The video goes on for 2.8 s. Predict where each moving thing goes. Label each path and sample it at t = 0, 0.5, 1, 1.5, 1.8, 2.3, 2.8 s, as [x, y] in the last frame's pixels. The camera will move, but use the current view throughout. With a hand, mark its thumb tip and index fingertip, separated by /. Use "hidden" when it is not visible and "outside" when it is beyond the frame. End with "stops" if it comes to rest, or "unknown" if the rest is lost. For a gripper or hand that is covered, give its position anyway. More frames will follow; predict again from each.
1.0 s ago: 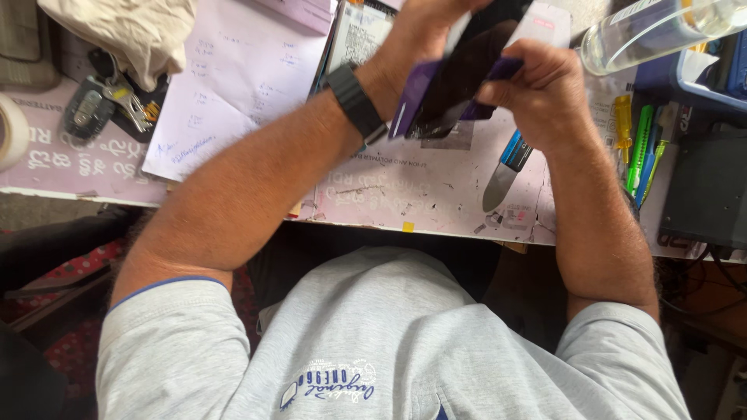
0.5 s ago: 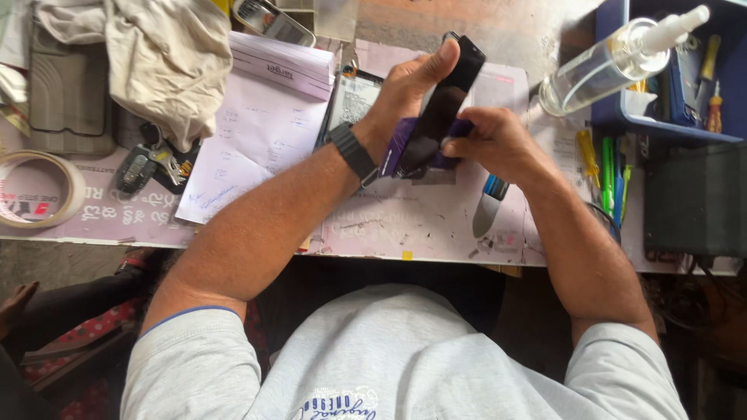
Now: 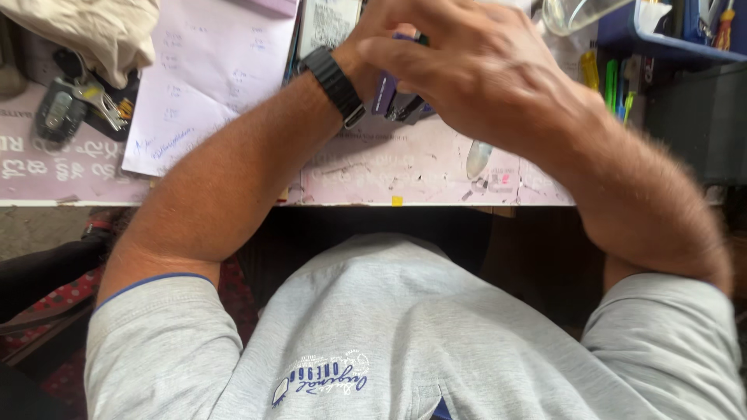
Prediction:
black phone screen: [411, 93] [398, 105] [423, 87] [452, 67] [462, 64] [449, 69] [444, 66]
purple plastic card: [389, 91] [421, 108] [424, 100] [428, 92] stops
left hand: outside/[448, 18] [444, 6]/[450, 35] [453, 6]/[457, 34] outside/[479, 11] outside/[472, 13] outside outside
right hand: [392, 67]/[376, 53] [406, 81]/[393, 72] [397, 81]/[383, 83] outside outside outside outside

